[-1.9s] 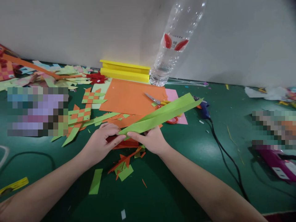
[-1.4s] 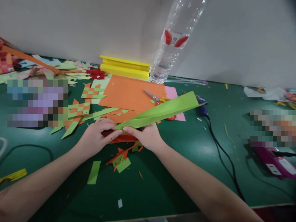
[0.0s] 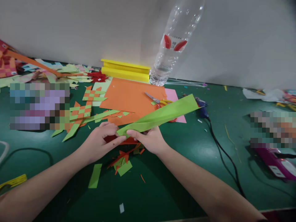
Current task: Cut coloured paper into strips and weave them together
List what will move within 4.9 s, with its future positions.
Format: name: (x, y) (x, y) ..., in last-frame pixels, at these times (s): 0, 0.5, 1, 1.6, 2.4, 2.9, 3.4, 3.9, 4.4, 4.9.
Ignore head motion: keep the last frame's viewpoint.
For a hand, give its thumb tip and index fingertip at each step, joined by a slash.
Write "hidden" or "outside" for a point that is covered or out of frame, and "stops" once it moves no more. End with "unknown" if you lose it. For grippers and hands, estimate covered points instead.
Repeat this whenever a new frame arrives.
long green paper strip: (158, 116) (159, 114) (158, 115) (159, 117) (153, 114) (153, 114) (153, 113) (153, 113) (152, 118) (150, 118)
left hand: (125, 136)/(112, 144) (126, 135)/(114, 142) (126, 135)/(115, 142) (126, 136)/(116, 141) (124, 134)/(112, 139) (125, 136)/(113, 139) (126, 136)/(115, 139) (123, 136)/(117, 139) (127, 138)/(113, 143) (126, 138)/(117, 143)
right hand: (127, 132)/(131, 135) (127, 132)/(127, 126) (126, 133)/(126, 127) (125, 134)/(125, 128) (132, 124)/(136, 123) (132, 125)/(136, 124) (133, 126)/(136, 125) (132, 127)/(134, 125) (127, 134)/(128, 127) (127, 136)/(126, 127)

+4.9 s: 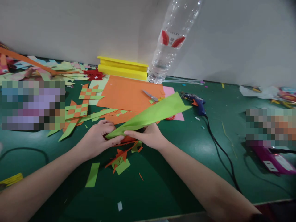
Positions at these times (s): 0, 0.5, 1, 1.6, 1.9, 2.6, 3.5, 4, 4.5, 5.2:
long green paper strip: (148, 116) (148, 121) (149, 122) (146, 115) (142, 113) (142, 112) (140, 112) stops
right hand: (125, 134)/(123, 126) (126, 129)/(129, 130) (125, 132)/(125, 132) (127, 128)/(128, 131) (133, 118)/(137, 130) (135, 117)/(143, 129) (141, 111)/(144, 121) (141, 111)/(145, 121) (149, 106)/(154, 116) (153, 104)/(158, 114)

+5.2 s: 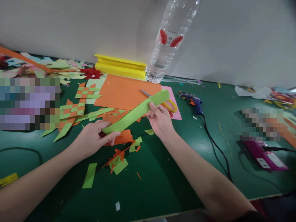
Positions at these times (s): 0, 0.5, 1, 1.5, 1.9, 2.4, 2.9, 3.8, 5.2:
long green paper strip: (136, 112) (136, 114) (135, 115) (134, 116) (134, 117) (115, 104) (97, 111) (95, 109) (130, 102)
left hand: (120, 133)/(109, 140) (120, 134)/(108, 140) (120, 133)/(108, 139) (119, 134)/(107, 142) (120, 134)/(107, 143) (89, 107)/(84, 119) (83, 104)/(85, 115) (111, 121)/(104, 133) (118, 137)/(128, 130)
right hand: (151, 103)/(156, 113) (156, 99)/(160, 113) (158, 97)/(161, 111) (161, 97)/(163, 110) (162, 97)/(164, 110) (150, 103)/(153, 113) (135, 116)/(146, 124) (127, 134)/(133, 133) (147, 107)/(152, 116)

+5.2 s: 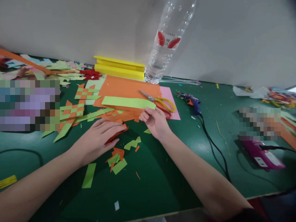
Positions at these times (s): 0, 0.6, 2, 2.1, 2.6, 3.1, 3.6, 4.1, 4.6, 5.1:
long green paper strip: (129, 102) (128, 104) (118, 123) (115, 124) (108, 132) (104, 134) (104, 134) (101, 133) stops
scissors with yellow and red handles: (157, 102) (157, 102) (157, 102) (157, 102) (156, 102) (156, 101) (157, 101) (163, 99) (158, 122) (158, 127)
bunch of short orange paper strips: (116, 133) (110, 123) (77, 103) stops
left hand: (117, 137)/(127, 130) (105, 123)/(110, 120) (106, 122)/(111, 112) (107, 126)/(115, 117) (112, 130)/(116, 127) (117, 136)/(122, 132) (116, 137)/(122, 134) (116, 135)/(120, 129) (115, 133)/(120, 127) (115, 132)/(122, 128)
right hand: (145, 108)/(151, 117) (151, 104)/(154, 113) (138, 121)/(145, 124) (137, 119)/(143, 121) (158, 107)/(157, 104) (158, 108)/(160, 102) (161, 107)/(163, 100) (163, 109)/(167, 99) (164, 129)/(158, 116) (165, 132)/(156, 121)

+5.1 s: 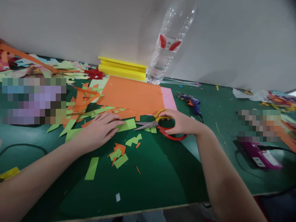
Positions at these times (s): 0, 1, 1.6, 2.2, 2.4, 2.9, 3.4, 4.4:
long green paper strip: (105, 129) (103, 130) (103, 130) (103, 129) (103, 129) (103, 129) (109, 130) (115, 132)
scissors with yellow and red handles: (158, 125) (153, 125) (152, 126) (149, 127) (147, 127) (146, 128) (150, 126) (150, 126)
left hand: (117, 129)/(124, 125) (112, 127)/(126, 125) (110, 125)/(126, 124) (110, 126)/(127, 124) (110, 126)/(126, 125) (110, 125)/(126, 124) (116, 124)/(126, 124) (123, 129)/(132, 125)
right hand: (166, 130)/(157, 120) (162, 129)/(153, 120) (161, 130)/(151, 121) (159, 132)/(149, 123) (155, 133)/(147, 123) (154, 134)/(146, 124) (158, 131)/(150, 122) (160, 131)/(151, 122)

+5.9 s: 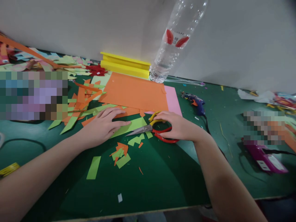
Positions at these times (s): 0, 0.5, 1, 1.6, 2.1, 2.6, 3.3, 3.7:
scissors with yellow and red handles: (152, 128) (150, 130) (154, 129) (159, 128) stops
right hand: (162, 132)/(152, 123) (161, 133)/(151, 126) (165, 134)/(155, 124) (168, 134)/(159, 123) stops

